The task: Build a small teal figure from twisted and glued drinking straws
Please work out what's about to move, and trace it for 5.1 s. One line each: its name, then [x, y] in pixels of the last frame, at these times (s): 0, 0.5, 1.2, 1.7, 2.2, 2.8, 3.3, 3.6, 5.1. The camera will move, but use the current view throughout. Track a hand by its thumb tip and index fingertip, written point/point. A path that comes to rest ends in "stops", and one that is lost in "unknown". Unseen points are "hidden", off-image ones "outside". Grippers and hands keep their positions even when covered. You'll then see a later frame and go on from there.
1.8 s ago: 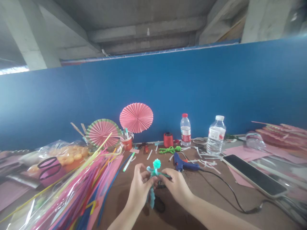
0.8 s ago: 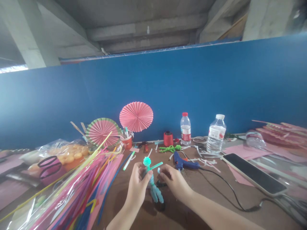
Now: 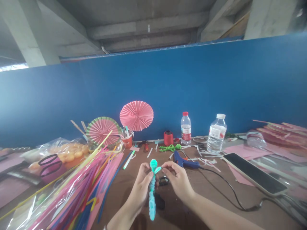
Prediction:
teal twisted stick figure: [153, 183] [152, 183] [150, 183] [153, 183] [154, 179] [157, 178] [158, 177] [154, 176] [152, 180]
left hand: [153, 171]/[151, 171] [154, 171]/[153, 172] [154, 172]/[150, 171] [156, 173]/[152, 172] [157, 175]/[152, 174] [156, 178]/[154, 175] [155, 179]/[153, 173] [153, 174]/[150, 171] [155, 173]/[152, 170]
right hand: [164, 168]/[163, 169] [161, 172]/[159, 174] [158, 176]/[154, 175] [160, 176]/[156, 177] [161, 174]/[158, 178] [160, 173]/[162, 181] [160, 177]/[163, 180] [160, 177]/[159, 178] [162, 173]/[159, 176]

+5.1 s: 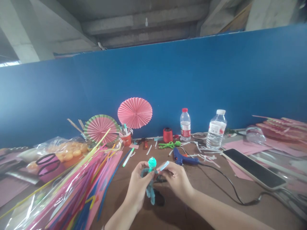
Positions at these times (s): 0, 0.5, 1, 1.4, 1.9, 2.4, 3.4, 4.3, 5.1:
teal twisted stick figure: [151, 178] [152, 175] [148, 179] [146, 173] [147, 176] [147, 171] [148, 175] [151, 177] [153, 175]
left hand: [154, 170]/[151, 168] [155, 174]/[150, 168] [151, 171]/[149, 168] [147, 167]/[140, 165] [148, 167]/[143, 165] [144, 167]/[140, 163] [151, 172]/[147, 167] [152, 177]/[148, 171] [149, 175]/[146, 172]
right hand: [161, 171]/[158, 174] [160, 169]/[161, 171] [161, 169]/[164, 170] [160, 180]/[156, 182] [160, 172]/[156, 171] [162, 174]/[160, 180] [164, 164]/[163, 171] [165, 164]/[167, 175] [160, 181]/[162, 190]

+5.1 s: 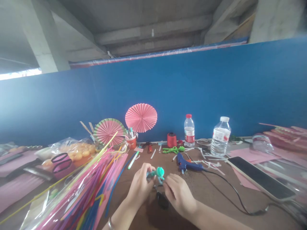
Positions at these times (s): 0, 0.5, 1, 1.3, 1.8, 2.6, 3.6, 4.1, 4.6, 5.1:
teal twisted stick figure: [158, 176] [150, 176] [158, 176] [153, 176] [151, 172] [152, 176] [158, 183] [156, 194] [153, 188] [154, 185]
left hand: [154, 177]/[152, 174] [152, 169]/[147, 168] [154, 178]/[152, 175] [156, 173]/[150, 171] [153, 170]/[146, 170] [155, 174]/[149, 169] [148, 165]/[155, 167] [165, 187]/[162, 178] [159, 176]/[155, 173] [161, 175]/[157, 171]
right hand: [165, 183]/[167, 192] [166, 177]/[167, 185] [164, 184]/[162, 188] [172, 165]/[171, 174] [162, 187]/[163, 193] [170, 166]/[169, 175] [175, 161]/[175, 170] [169, 167]/[168, 177] [168, 176]/[164, 175] [165, 178]/[162, 179]

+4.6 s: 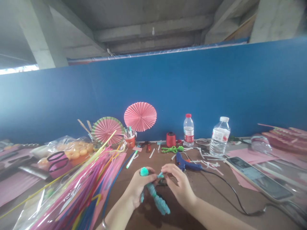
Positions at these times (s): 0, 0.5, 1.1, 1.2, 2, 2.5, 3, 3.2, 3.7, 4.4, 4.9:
teal twisted stick figure: [151, 188] [152, 185] [150, 185] [150, 184] [153, 187] [148, 180] [150, 181] [149, 185] [153, 192] stops
left hand: [157, 176]/[154, 173] [160, 175]/[155, 171] [157, 173]/[155, 173] [157, 173]/[153, 171] [160, 178]/[157, 180] [154, 174]/[152, 171] [156, 174]/[153, 173] [154, 172]/[151, 171] [159, 176]/[157, 175] [161, 178]/[158, 176] [160, 178]/[159, 177]
right hand: [167, 176]/[162, 175] [164, 178]/[160, 179] [160, 183]/[157, 177] [161, 182]/[157, 177] [162, 171]/[160, 170] [157, 179]/[160, 178] [161, 182]/[158, 176] [170, 172]/[162, 165] [162, 180]/[160, 174] [168, 173]/[165, 175] [163, 176]/[160, 174]

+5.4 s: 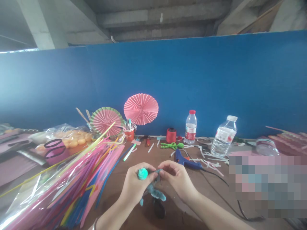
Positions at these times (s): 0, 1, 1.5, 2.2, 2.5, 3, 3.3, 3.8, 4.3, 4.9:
teal twisted stick figure: [149, 187] [149, 194] [147, 193] [150, 193] [148, 190] [148, 186] [149, 187] [146, 191] [148, 188] [148, 186]
left hand: [156, 174]/[155, 174] [158, 175]/[157, 178] [155, 176]/[155, 180] [156, 179]/[157, 181] [155, 172]/[155, 175] [153, 175]/[155, 177] [155, 176]/[157, 177] [154, 172]/[154, 175] [155, 173]/[154, 175] [154, 191]/[167, 187]
right hand: [160, 172]/[160, 170] [165, 178]/[160, 175] [165, 181]/[158, 177] [160, 170]/[163, 167] [161, 166]/[160, 167] [159, 172]/[157, 174] [160, 173]/[161, 179] [164, 176]/[156, 173] [157, 175]/[159, 177] [163, 180]/[170, 178]

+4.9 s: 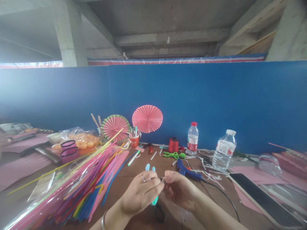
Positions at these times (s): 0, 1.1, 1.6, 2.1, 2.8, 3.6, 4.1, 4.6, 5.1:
teal twisted stick figure: [153, 185] [152, 189] [153, 185] [159, 173] [158, 177] [161, 182] [161, 178] stops
left hand: [157, 190]/[168, 188] [158, 176]/[158, 177] [159, 176]/[160, 173] [155, 171]/[154, 172] [155, 171]/[154, 171] [150, 173]/[158, 174] [153, 169]/[153, 166] [152, 168]/[152, 167] [149, 171]/[155, 170]
right hand: [166, 181]/[172, 180] [162, 177]/[163, 177] [163, 178]/[166, 183] [167, 169]/[170, 173] [163, 177]/[163, 180] [168, 175]/[167, 180] [169, 172]/[166, 169] [172, 174]/[168, 168] [171, 171]/[167, 171]

